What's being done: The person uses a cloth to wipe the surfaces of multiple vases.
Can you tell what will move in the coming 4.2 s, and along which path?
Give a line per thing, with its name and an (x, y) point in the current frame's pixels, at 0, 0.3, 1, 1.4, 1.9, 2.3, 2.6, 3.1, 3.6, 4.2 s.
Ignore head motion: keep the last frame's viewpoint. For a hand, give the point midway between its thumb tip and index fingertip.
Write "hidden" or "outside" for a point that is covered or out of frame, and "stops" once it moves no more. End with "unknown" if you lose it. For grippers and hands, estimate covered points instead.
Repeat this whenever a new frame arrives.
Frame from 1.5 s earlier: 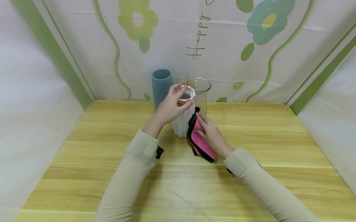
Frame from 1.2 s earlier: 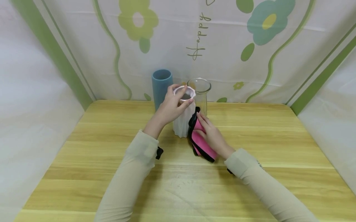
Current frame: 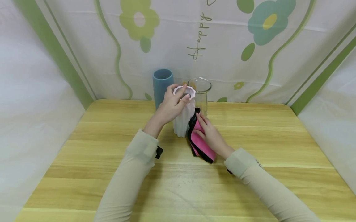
pink cloth with black trim: (200, 139) (198, 132) (198, 135) (199, 136) (196, 128) (199, 140) (198, 139) (195, 127) (198, 139) (196, 127)
right hand: (196, 122) (196, 115) (196, 119) (196, 120) (195, 111) (194, 122) (195, 121) (195, 110) (194, 122) (195, 110)

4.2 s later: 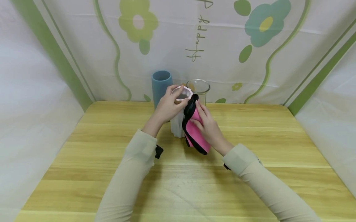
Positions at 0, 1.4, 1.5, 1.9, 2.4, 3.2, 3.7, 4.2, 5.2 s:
pink cloth with black trim: (195, 128) (194, 131) (195, 134) (196, 139) (194, 129) (195, 134) (195, 130) (197, 135) (196, 138)
right hand: (193, 111) (193, 114) (193, 117) (193, 121) (193, 111) (193, 117) (193, 115) (193, 118) (192, 121)

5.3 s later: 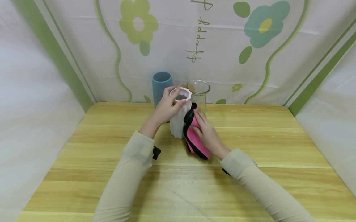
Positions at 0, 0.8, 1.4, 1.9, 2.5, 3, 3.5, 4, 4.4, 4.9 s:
pink cloth with black trim: (195, 135) (196, 137) (194, 128) (196, 139) (193, 127) (194, 138) (194, 130) (193, 135) (195, 136) (193, 128)

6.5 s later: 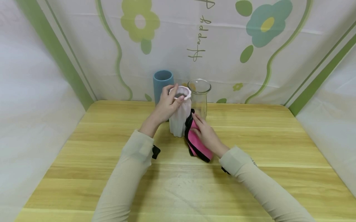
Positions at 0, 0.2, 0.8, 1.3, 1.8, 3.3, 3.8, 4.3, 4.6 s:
pink cloth with black trim: (197, 138) (196, 134) (195, 131) (196, 132) (194, 131) (194, 135) (193, 128) (194, 137) (195, 136)
right hand: (192, 121) (192, 116) (192, 114) (193, 114) (192, 112) (190, 117) (191, 110) (189, 119) (190, 118)

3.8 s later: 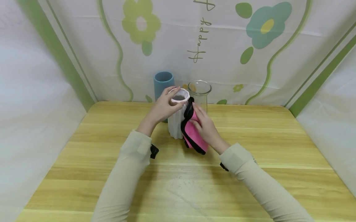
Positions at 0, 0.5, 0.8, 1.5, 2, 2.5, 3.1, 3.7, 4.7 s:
white ribbed vase: (176, 116) (177, 116) (177, 115) (172, 116) (160, 116) (149, 114) (143, 108) (140, 104) (136, 99)
pink cloth with black trim: (193, 129) (195, 138) (195, 137) (198, 136) (198, 136) (198, 134) (198, 132) stops
left hand: (183, 94) (183, 94) (182, 93) (172, 94) (158, 93) (146, 92) (138, 87) (136, 83) (166, 77)
right hand: (192, 111) (190, 120) (191, 119) (194, 118) (194, 118) (194, 117) stops

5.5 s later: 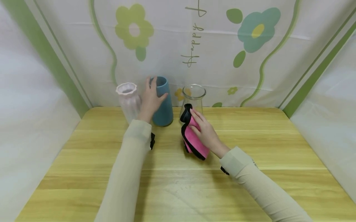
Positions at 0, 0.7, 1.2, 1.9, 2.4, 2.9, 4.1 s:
pink cloth with black trim: (194, 134) (194, 132) (192, 130) (189, 126) (190, 125) (187, 126) (192, 134)
blue vase: (162, 103) (163, 107) (166, 113) (169, 120) (172, 122) (172, 123) (176, 123)
left hand: (161, 84) (164, 89) (169, 96) (174, 100) (178, 98) stops
right hand: (190, 118) (191, 113) (190, 111) (188, 108) (188, 109) (187, 110) (189, 120)

